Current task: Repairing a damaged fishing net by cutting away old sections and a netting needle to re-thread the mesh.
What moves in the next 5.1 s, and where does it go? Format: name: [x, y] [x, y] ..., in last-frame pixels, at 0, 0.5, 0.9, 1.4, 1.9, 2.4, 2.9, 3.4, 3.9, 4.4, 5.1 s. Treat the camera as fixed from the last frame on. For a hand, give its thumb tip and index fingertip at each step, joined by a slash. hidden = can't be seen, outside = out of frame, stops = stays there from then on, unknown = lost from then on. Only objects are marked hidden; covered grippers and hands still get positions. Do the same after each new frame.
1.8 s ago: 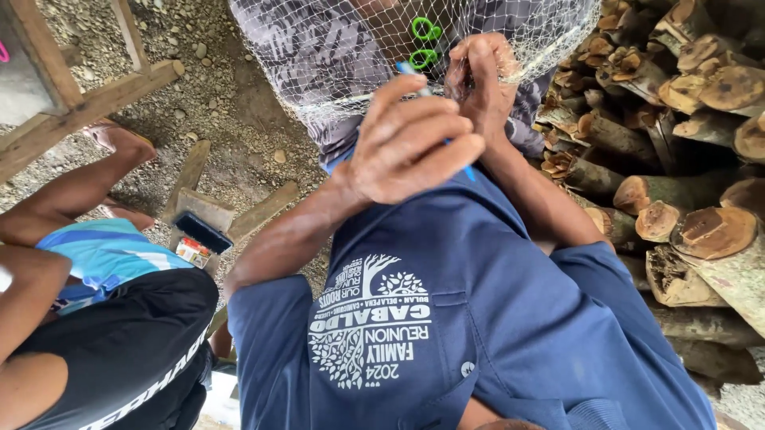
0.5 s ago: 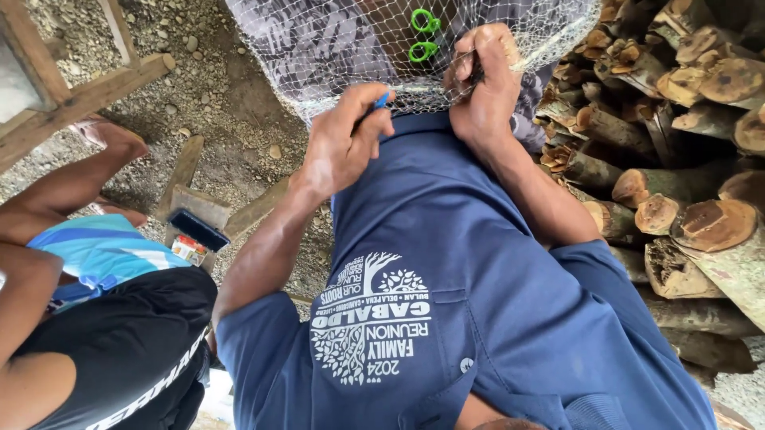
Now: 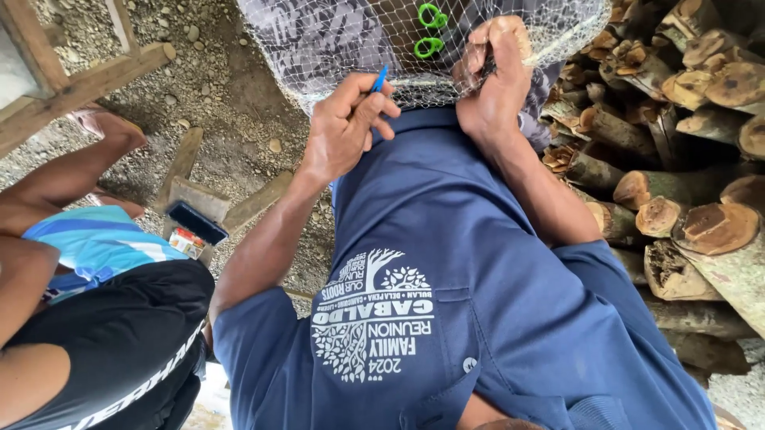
blue netting needle: [378, 84] [384, 119] [277, 130] [441, 72] [438, 66] [427, 92] [440, 43] [466, 68] [336, 86] [413, 173] [392, 196]
white fishing net: [436, 50] [434, 53] [435, 51] [440, 48] [443, 44] [437, 40] [439, 45] [440, 33] [445, 49] [439, 52] [441, 57]
left hand: [380, 96]/[388, 92] [394, 127]/[402, 104] [285, 138]/[320, 138] [430, 82]/[441, 55] [416, 71]/[430, 62] [413, 107]/[428, 85] [420, 48]/[420, 49] [472, 77]/[485, 40] [352, 102]/[371, 95] [408, 178]/[437, 156] [407, 188]/[426, 177]
right hand: [494, 28]/[490, 40] [496, 18]/[491, 34] [490, 26]/[475, 26] [480, 32]/[477, 24] [486, 30]/[479, 32] [484, 23]/[479, 31] [480, 35]/[472, 50] [473, 40]/[476, 48] [478, 38]/[466, 45] [467, 56]/[460, 57] [466, 61]/[464, 59]

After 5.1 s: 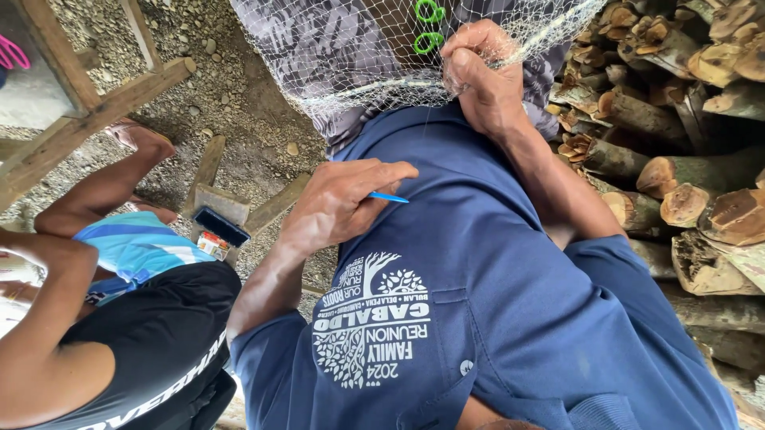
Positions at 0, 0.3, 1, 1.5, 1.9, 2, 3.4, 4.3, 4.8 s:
blue netting needle: [382, 197] [418, 208] [330, 218] [423, 231] [511, 198] [520, 196] [450, 55] [437, 117] [326, 42]
white fishing net: [428, 53] [431, 54] [430, 53] [433, 45] [415, 32] [415, 33] [455, 13] [435, 24] [426, 43]
left hand: [397, 188]/[416, 175] [398, 205]/[428, 187] [374, 184]/[388, 183] [392, 211]/[430, 198] [479, 170]/[498, 144] [487, 164]/[503, 142] [418, 28]/[450, 28] [430, 98]/[442, 103] [360, 42]/[358, 12]
right hand: [454, 54]/[453, 53] [451, 59]/[445, 60] [447, 59]/[452, 57] [468, 58]/[464, 50] [445, 69]/[456, 54] [457, 55]/[457, 55] [445, 53]/[459, 42] [446, 57]/[444, 52] [453, 62]/[444, 51]

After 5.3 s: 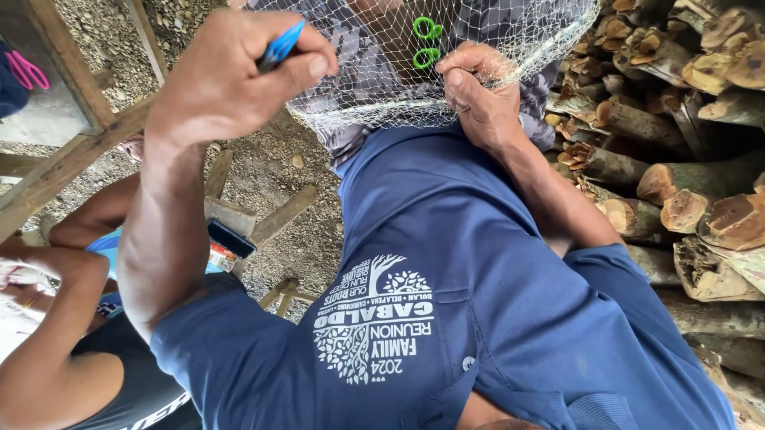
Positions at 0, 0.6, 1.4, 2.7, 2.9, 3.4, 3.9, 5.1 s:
blue netting needle: [280, 48] [371, 224] [322, 104] [428, 68] [437, 59] [463, 52] hidden [426, 19]
white fishing net: [430, 60] [418, 62] [425, 52] [419, 46] [423, 40] [493, 27] [510, 29] [450, 46]
left hand: [328, 61]/[330, 72] [385, 217]/[397, 205] [333, 99]/[340, 95] [414, 83]/[417, 70] [424, 77]/[425, 57] [465, 47]/[471, 38] unknown
right hand: [451, 75]/[446, 70] [438, 88]/[428, 83] [466, 40]/[463, 43] [456, 61]/[461, 57] [452, 60]/[461, 58] [449, 66]/[463, 58] [447, 63]/[457, 53] [458, 49]/[459, 56]

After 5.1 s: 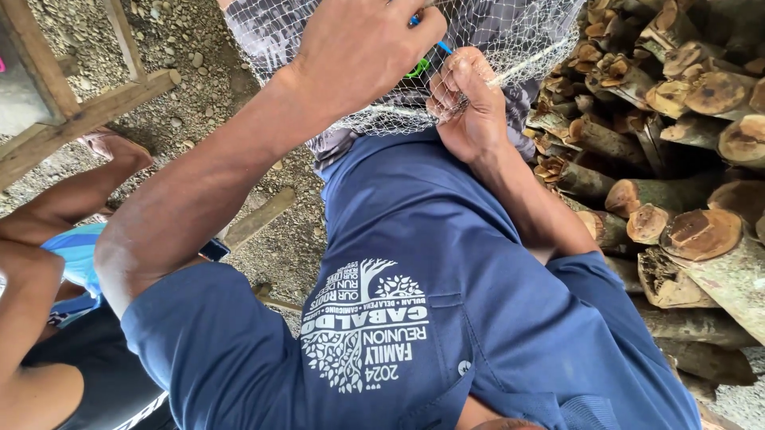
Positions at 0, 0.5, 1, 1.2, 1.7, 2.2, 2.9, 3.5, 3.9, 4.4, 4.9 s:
blue netting needle: [428, 32] [428, 69] [320, 35] [343, 39] [369, 106] [352, 68] [288, 62] [466, 202] [431, 145] [386, 73] [443, 82]
white fishing net: [448, 60] [465, 42] [432, 74] [432, 77] [429, 78] [429, 80] [423, 82] [413, 74] [430, 75] [433, 65] [455, 45]
left hand: [404, 33]/[419, 24] [440, 75]/[449, 57] outside/[334, 24] [383, 52]/[367, 31] [404, 110]/[407, 118] [396, 81]/[404, 91] [332, 69]/[339, 82] [492, 185]/[493, 169] unknown
right hand: [456, 63]/[456, 70] [455, 71]/[452, 65] [452, 81]/[451, 76] [446, 88]/[450, 79] [440, 89]/[446, 82] [441, 96]/[447, 88] [448, 92]/[455, 85] [445, 90]/[460, 78] [469, 70]/[460, 80] [466, 67]/[457, 81] [454, 83]/[457, 86]

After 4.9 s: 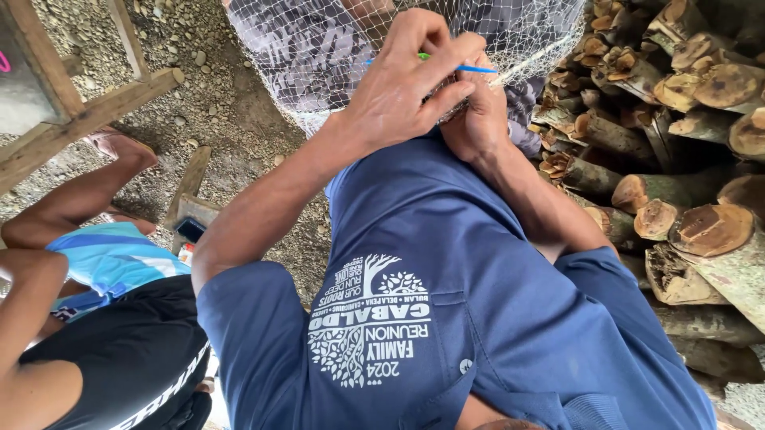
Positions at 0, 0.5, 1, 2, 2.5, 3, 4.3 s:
blue netting needle: [448, 67] [401, 64] [425, 99] [382, 184] [428, 205] [437, 218] [436, 85]
white fishing net: [460, 30] [434, 46] [430, 54] [418, 75] [415, 77] [413, 74] [423, 65]
left hand: [467, 76]/[474, 44] [415, 62]/[447, 58] [451, 107]/[464, 99] [375, 183]/[397, 156] [411, 203]/[430, 182] [430, 201]/[429, 191] [422, 100]/[422, 89]
right hand: [459, 69]/[462, 73] [458, 64]/[462, 76] [460, 66]/[455, 76] [451, 77]/[447, 82] [433, 81]/[443, 82] [434, 77]/[441, 82] [476, 57]/[461, 68]

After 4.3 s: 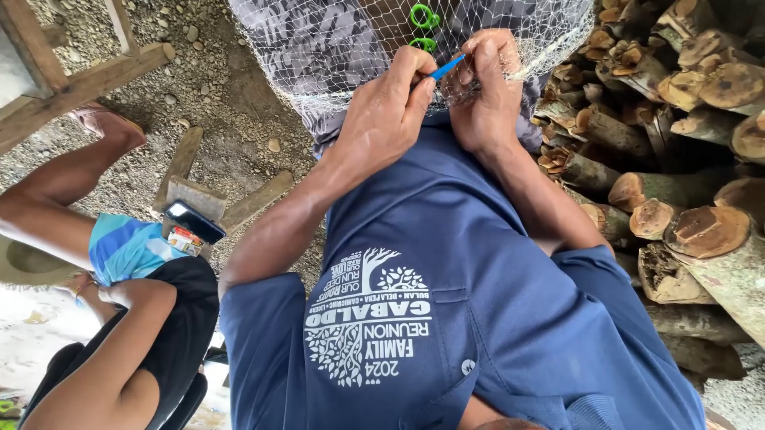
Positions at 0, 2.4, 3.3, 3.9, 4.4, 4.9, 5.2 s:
blue netting needle: [442, 70] [468, 250] [497, 309] stops
green-handled scissors: [423, 30] [423, 30] [423, 30] [410, 63] [400, 88] [374, 117] [350, 129]
white fishing net: [430, 48] [422, 55] [406, 63] [425, 20] [416, 17] [407, 16] [407, 23]
left hand: [428, 86]/[428, 74] [429, 197]/[414, 220] [438, 168]/[450, 166] [443, 42]/[433, 39] [404, 108]/[407, 86] [384, 120]/[360, 113] [345, 148]/[345, 124]
right hand: [487, 43]/[470, 54] [476, 53]/[472, 62] [474, 13]/[474, 41] outside/[480, 2] outside outside/[470, 11] [474, 2]/[470, 8]

